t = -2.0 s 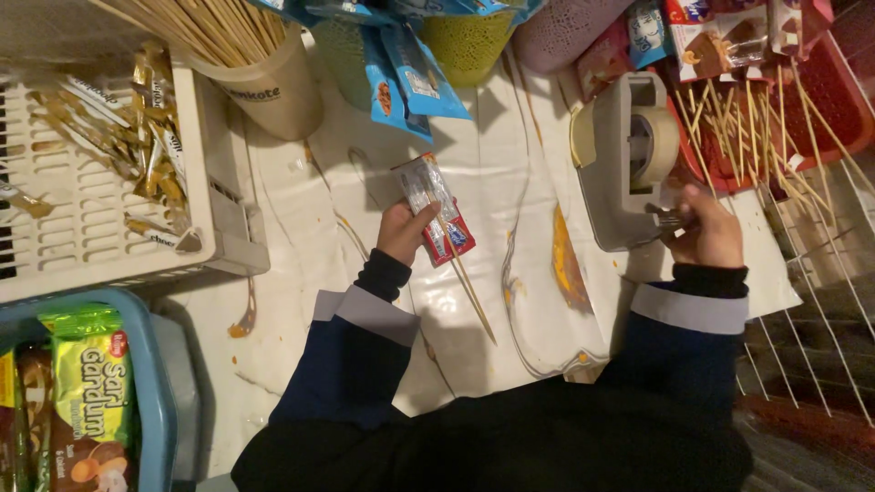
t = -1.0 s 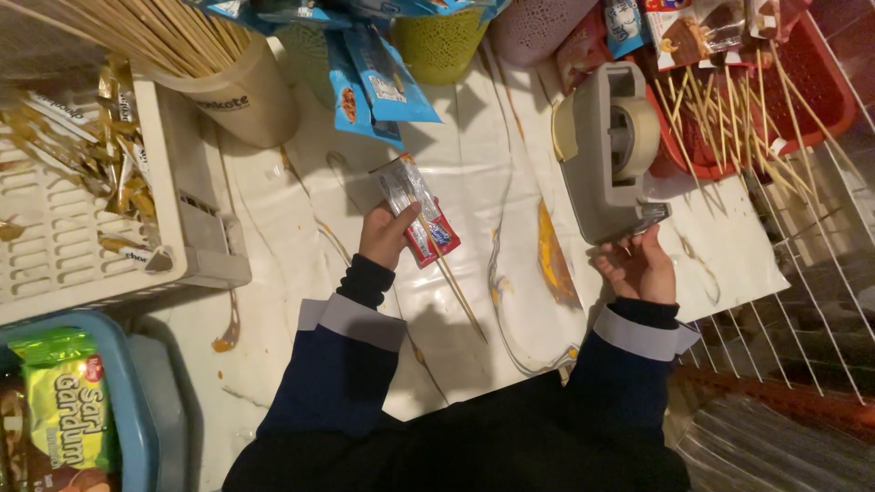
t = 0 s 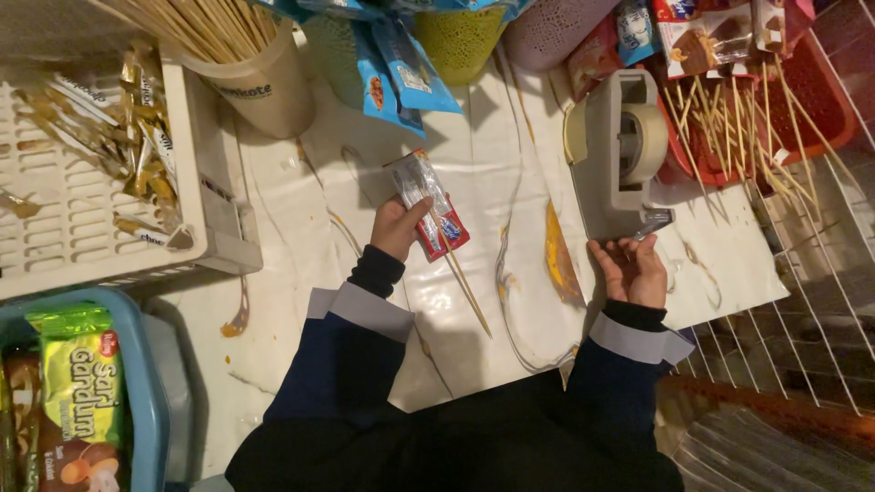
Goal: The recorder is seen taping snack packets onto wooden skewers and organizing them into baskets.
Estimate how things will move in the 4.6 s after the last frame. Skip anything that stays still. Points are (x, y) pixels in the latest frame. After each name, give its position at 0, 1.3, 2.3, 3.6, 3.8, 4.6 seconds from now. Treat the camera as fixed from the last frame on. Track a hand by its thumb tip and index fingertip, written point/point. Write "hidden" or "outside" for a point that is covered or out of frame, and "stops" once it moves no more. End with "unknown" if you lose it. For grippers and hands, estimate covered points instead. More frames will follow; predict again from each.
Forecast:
left hand: (428, 200)/(432, 188) (429, 201)/(434, 188) (436, 207)/(443, 201) (429, 200)/(442, 207) (427, 198)/(438, 206) (420, 195)/(428, 213)
right hand: (658, 237)/(634, 248) (641, 244)/(624, 252) (439, 200)/(450, 209) (436, 200)/(457, 211) (434, 202)/(460, 211) (433, 205)/(454, 216)

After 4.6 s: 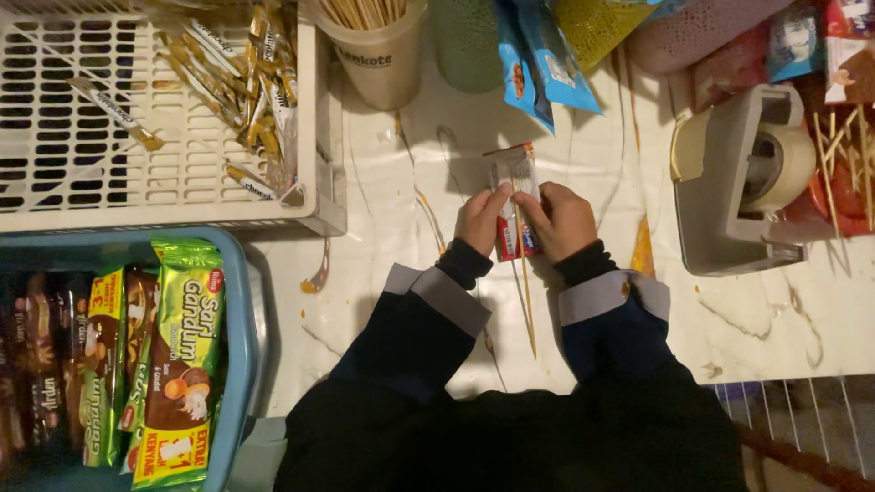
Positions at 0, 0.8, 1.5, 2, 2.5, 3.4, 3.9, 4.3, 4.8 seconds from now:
red snack packet on a skewer: (515, 204) (508, 204) (520, 192) (505, 201) (507, 194) outside (874, 24) (872, 36) (872, 36)
left hand: (504, 187)/(507, 207) (504, 193)/(505, 172) (512, 204)/(521, 192) (481, 186)/(502, 180) (499, 191)/(504, 182) (501, 194)/(506, 169) (496, 189)/(502, 170) (494, 188)/(501, 171) (463, 180)/(476, 162)
right hand: (519, 200)/(537, 214) (514, 215)/(514, 195) (531, 213)/(524, 183) (505, 229)/(514, 182) (530, 223)/(525, 224) outside (861, 109)/outside (618, 200)/(633, 182) (490, 201)/(488, 201)

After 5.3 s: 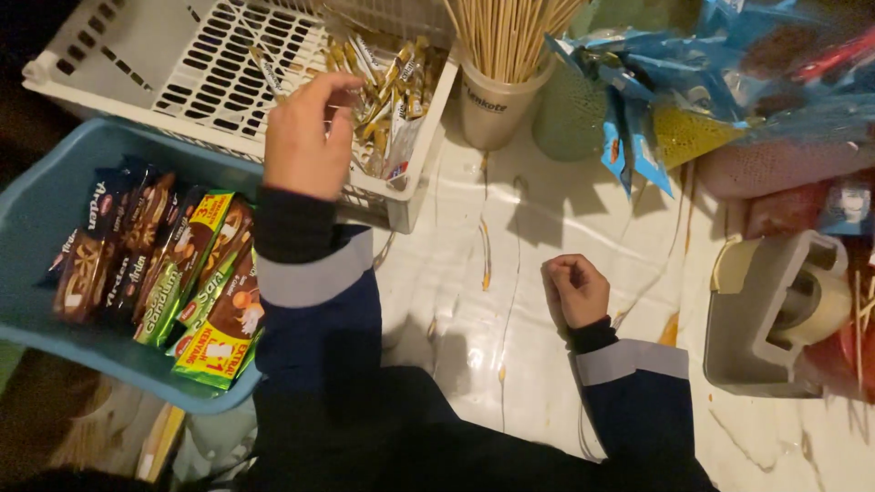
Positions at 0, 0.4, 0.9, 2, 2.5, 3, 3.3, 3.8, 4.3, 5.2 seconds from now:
red and silver snack packet: (403, 148) (408, 141) (380, 62) (554, 260) (547, 265) (550, 264) (558, 261) (564, 263) (543, 249) (532, 242)
wooden skewer: hidden hidden hidden hidden hidden hidden (497, 137) (554, 296) (553, 310) (550, 296)
left hand: (343, 110)/(355, 85) (398, 166)/(387, 148) (381, 107)/(359, 87) (549, 279)/(539, 230) (514, 85)/(495, 47) (476, 25)/(475, 15) (493, 110)/(496, 90) (562, 263)/(561, 242) (544, 246)/(539, 232) (537, 240)/(535, 218)
right hand: (553, 265)/(551, 264) (554, 265)/(551, 265) (553, 269)/(551, 267) (560, 270)/(559, 260) (559, 271)/(554, 259) (562, 270)/(559, 256) (570, 268)/(568, 254) (571, 270)/(571, 258) (554, 282)/(563, 259) (551, 284)/(554, 263)

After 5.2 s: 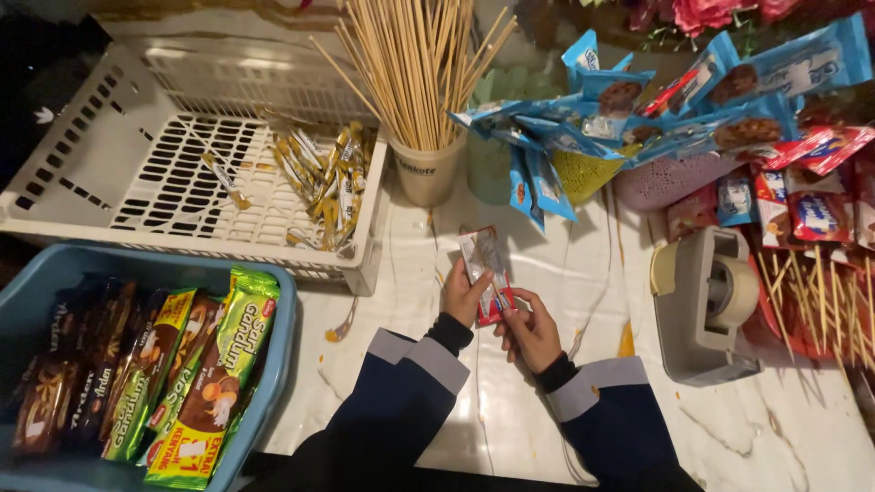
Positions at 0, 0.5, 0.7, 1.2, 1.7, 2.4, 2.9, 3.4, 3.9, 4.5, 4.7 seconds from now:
wooden skewer: (511, 321) (512, 317) (508, 317) (511, 316) (508, 320) (497, 297) (491, 294) (492, 304) (492, 297) (495, 311) (495, 308)
bunch of blue cookie packets on skewers: (540, 144) (540, 144) (540, 144) (540, 144) (540, 144) (535, 119) (534, 100) (499, 108) (554, 45) (488, 75) (485, 75)
left hand: (490, 272)/(485, 253) (496, 278)/(485, 250) (495, 276)/(487, 251) (503, 286)/(503, 268) (495, 277)/(495, 265) (486, 270)/(486, 259) (486, 271)/(486, 260) (488, 280)/(488, 268) (492, 282)/(490, 270) (492, 288)/(475, 263) (493, 289)/(476, 264)
right hand: (508, 310)/(508, 290) (508, 309)/(503, 300) (508, 309)/(502, 305) (512, 306)/(508, 307) (508, 301)/(506, 297) (488, 153)/(520, 119) (569, 92)/(556, 79) (492, 123)/(498, 98) (533, 67)/(549, 46) (514, 142)/(511, 123) (516, 131)/(527, 128)

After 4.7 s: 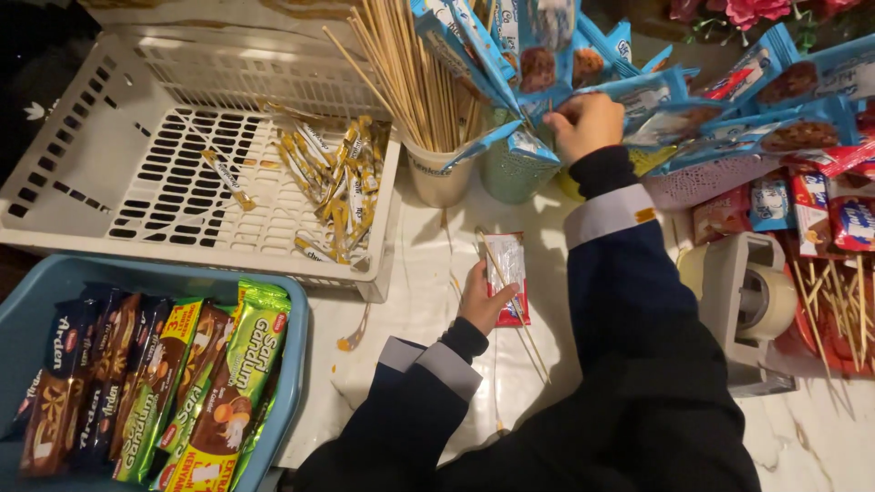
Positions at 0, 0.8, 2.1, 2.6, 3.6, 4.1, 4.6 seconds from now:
bunch of blue and red packets on skewers: (766, 104) (766, 104) (766, 104) (766, 104) (740, 96) (746, 112) (747, 94)
right hand: (544, 120)/(555, 116) (569, 124)/(567, 114) (534, 134)/(560, 99) (524, 172)/(545, 155) (598, 150)/(685, 110) (772, 181)/(848, 179) (794, 110)/(870, 77)

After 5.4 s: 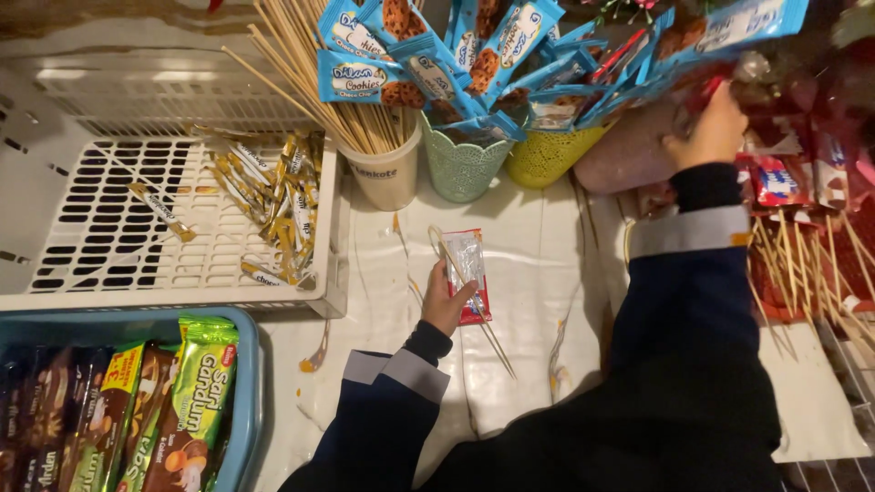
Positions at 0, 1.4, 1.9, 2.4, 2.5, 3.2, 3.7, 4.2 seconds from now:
bunch of blue and red packets on skewers: (656, 61) (610, 89) (610, 89) (610, 89) (610, 89) (610, 89) (610, 89) hidden
right hand: (665, 140)/(723, 76) (493, 332)/(491, 321) (700, 309)/(710, 307) (729, 304)/(727, 308) (729, 303)/(728, 311) (776, 320)/(772, 329) (753, 344)/(741, 349) (725, 341)/(711, 354)

